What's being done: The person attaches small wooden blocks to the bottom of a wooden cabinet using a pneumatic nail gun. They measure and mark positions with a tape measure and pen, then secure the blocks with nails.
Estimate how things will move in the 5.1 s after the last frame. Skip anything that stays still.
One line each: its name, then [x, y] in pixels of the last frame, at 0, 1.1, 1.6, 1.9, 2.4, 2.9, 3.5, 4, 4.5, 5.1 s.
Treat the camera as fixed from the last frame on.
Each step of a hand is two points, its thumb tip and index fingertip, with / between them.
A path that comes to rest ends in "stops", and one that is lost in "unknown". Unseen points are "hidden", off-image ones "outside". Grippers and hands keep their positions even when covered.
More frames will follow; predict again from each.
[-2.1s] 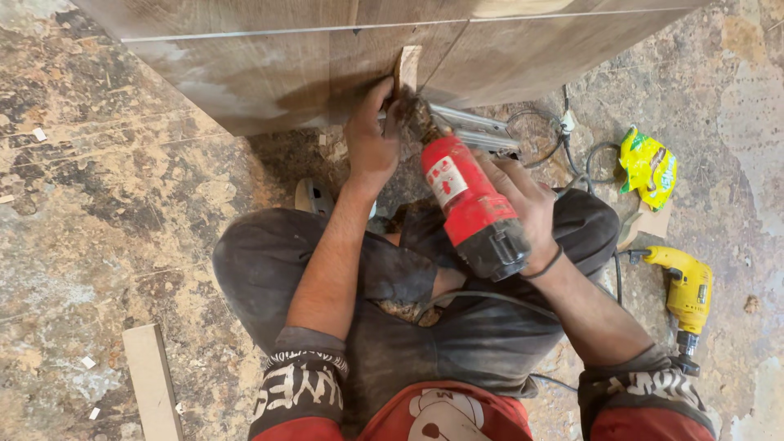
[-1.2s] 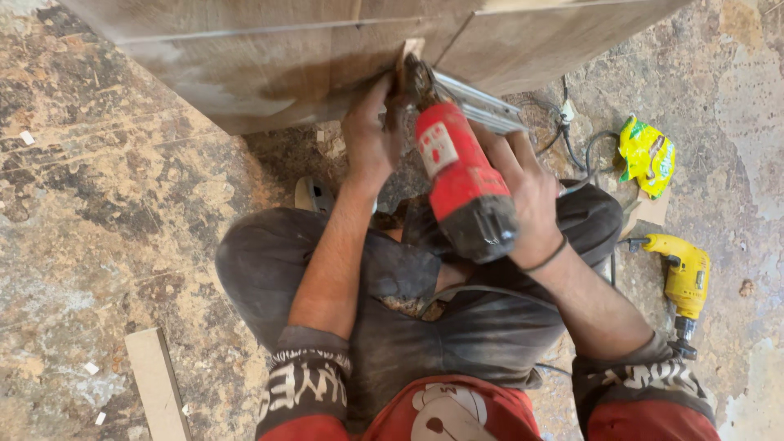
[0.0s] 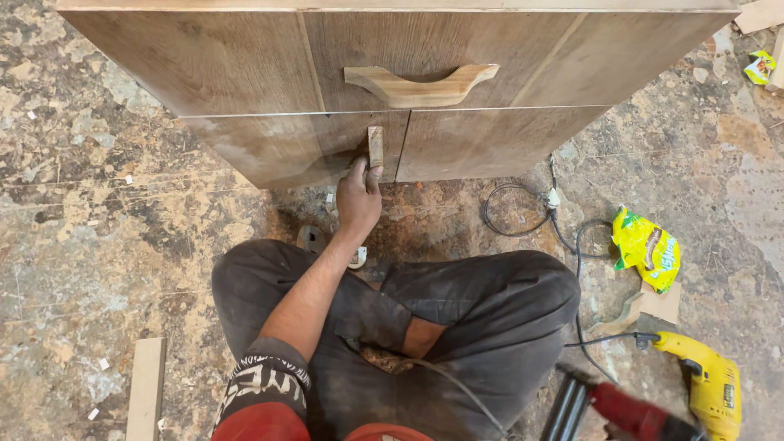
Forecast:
red pneumatic nail gun: [625, 410] outside [305, 290] [258, 201] [257, 161] [256, 155] [275, 208] [553, 321] [610, 424] [606, 410]
left hand: [378, 167]/[369, 161] [377, 170]/[359, 149] [366, 162]/[364, 147] [366, 166]/[362, 150] [370, 169]/[365, 154] [371, 169]/[365, 154] [368, 167]/[363, 152] [367, 166]/[362, 153] [375, 165]/[361, 152] [373, 178]/[349, 165]
right hand: [608, 394]/[618, 374] outside/[585, 439] [560, 357]/[576, 314] [424, 254]/[421, 200] [416, 230]/[414, 185] [405, 227]/[407, 180] [413, 245]/[409, 205] [616, 362]/[641, 344] [587, 429]/[585, 401] [584, 418]/[588, 408]

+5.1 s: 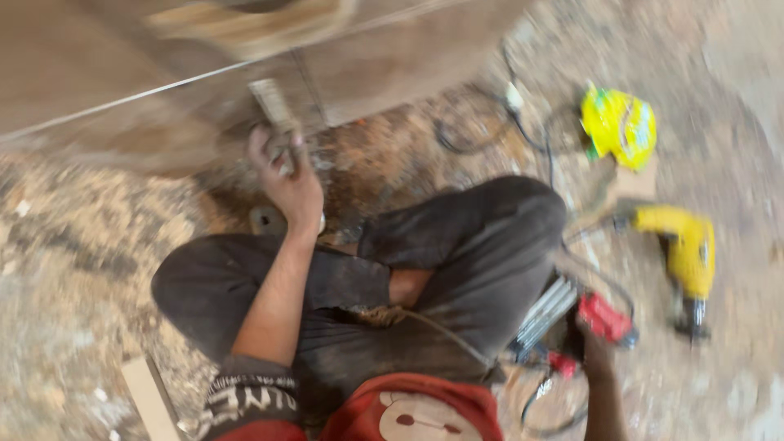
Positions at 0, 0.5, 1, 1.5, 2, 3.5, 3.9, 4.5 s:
blue and white tape measure: [320, 223] [320, 223] [334, 189] [349, 152] [365, 113] [346, 99] stops
left hand: [299, 139]/[266, 130] [379, 211]/[363, 186] [335, 219]/[328, 204] [368, 206]/[351, 185] [347, 117]/[337, 111] [329, 74]/[320, 71] [331, 70]/[323, 78] [326, 78]/[320, 80]
right hand: [576, 311]/[578, 301] [543, 232]/[565, 221] [539, 180]/[559, 169] [499, 152]/[504, 129] [355, 126]/[350, 99] [547, 392]/[597, 395] [587, 301]/[618, 280] [361, 82]/[360, 75]

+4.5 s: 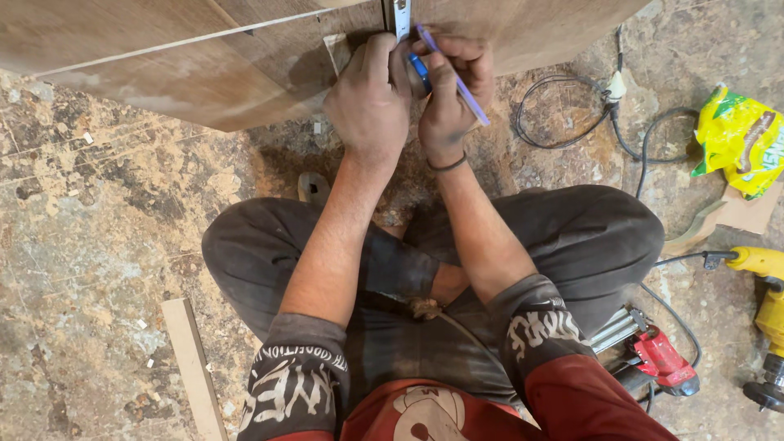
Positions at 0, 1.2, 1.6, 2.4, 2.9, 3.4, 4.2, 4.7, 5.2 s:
blue and white tape measure: [419, 71] [432, 74] [428, 72] [428, 71] [426, 72] [453, 114] [471, 36] [472, 32] [467, 31]
purple pen: [453, 76] [469, 70] [463, 70] [463, 72] [461, 74] [485, 130] [498, 65] [498, 53] [494, 56]
left hand: [398, 45]/[390, 47] [410, 37]/[404, 46] [411, 37]/[405, 49] [412, 36]/[404, 48] [412, 36]/[404, 50] [427, 75]/[420, 82] [394, 26]/[418, 29] [437, 25]/[436, 21] [437, 28]/[437, 29]
right hand: [439, 55]/[439, 46] [455, 53]/[457, 44] [448, 52]/[449, 46] [450, 53]/[452, 46] [449, 56]/[451, 47] [440, 137]/[462, 99] [467, 59]/[467, 26] [461, 47]/[465, 16] [460, 45]/[459, 37]

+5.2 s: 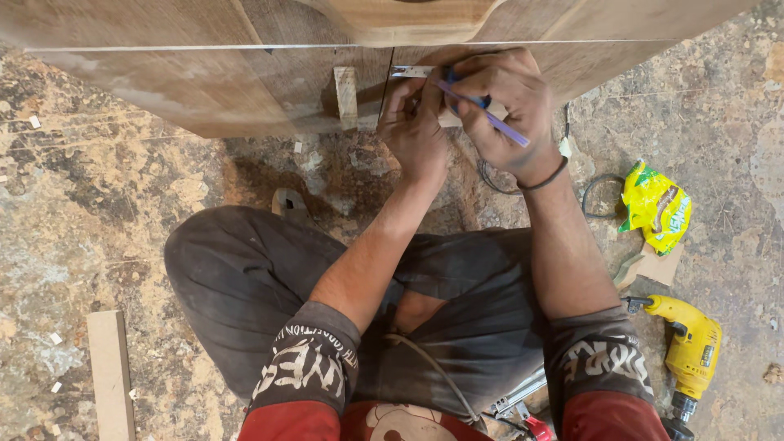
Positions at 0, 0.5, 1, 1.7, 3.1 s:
blue and white tape measure: [456, 88] [451, 77] [451, 77] [451, 78] [405, 229]
purple pen: [484, 114] [481, 112] [481, 109] [482, 110] [462, 120]
left hand: [431, 82]/[430, 82] [430, 86]/[431, 82] [431, 86]/[431, 82] [429, 87]/[430, 83] [403, 199]/[403, 204]
right hand: [457, 100]/[456, 93] [454, 90]/[449, 84] [454, 88]/[453, 83] [453, 89]/[450, 85] [439, 95]/[440, 92]

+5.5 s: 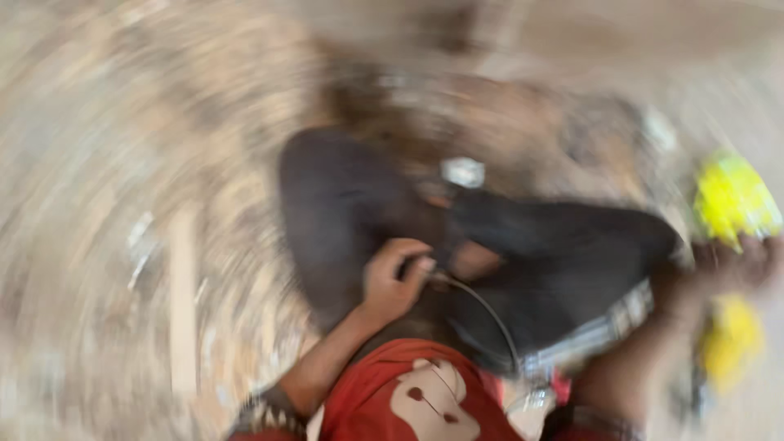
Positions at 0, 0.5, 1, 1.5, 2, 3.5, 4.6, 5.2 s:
curved wooden handle: [694, 276] [694, 276] [688, 264] [513, 211] [416, 217] [431, 205] [446, 180] [446, 181]
left hand: [423, 261]/[420, 250] [446, 240]/[449, 231] [536, 251]/[544, 239] [528, 205]/[535, 186] [429, 201]/[426, 189] [443, 191]/[447, 181] [438, 154]/[463, 147] [438, 155]/[461, 149]
right hand: [734, 244]/[760, 230] [655, 298]/[677, 297] [693, 261]/[706, 255] [729, 177]/[759, 169] [693, 172]/[711, 166] [702, 178]/[701, 169] [502, 172]/[492, 128] [487, 180]/[484, 134]

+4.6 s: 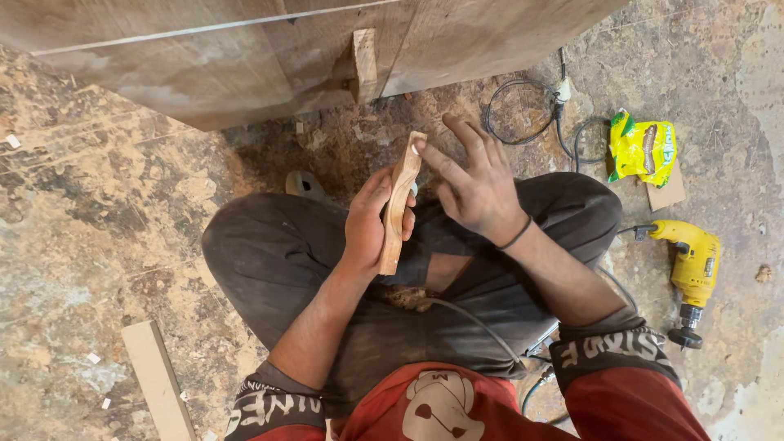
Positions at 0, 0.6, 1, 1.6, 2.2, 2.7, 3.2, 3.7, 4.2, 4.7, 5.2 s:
curved wooden handle: [399, 202] [399, 202] [399, 205] [402, 205] [406, 208] [403, 218] [382, 185] [375, 180] stops
left hand: [383, 181]/[404, 165] [384, 181]/[403, 167] [386, 184]/[405, 171] [388, 184]/[408, 172] [394, 184]/[412, 174] [394, 187]/[414, 177] [363, 173]/[379, 159] [353, 168]/[367, 158] [358, 170]/[371, 157] [352, 173]/[363, 164] [355, 174]/[367, 164]
right hand: [448, 179]/[423, 145] [437, 189]/[418, 152] [440, 191]/[418, 154] [447, 184]/[438, 144] [437, 189]/[440, 130] [438, 216]/[443, 154] [407, 285]/[425, 205] [409, 273]/[406, 209] [395, 273]/[391, 218] [398, 279]/[393, 221] [413, 287]/[391, 229]

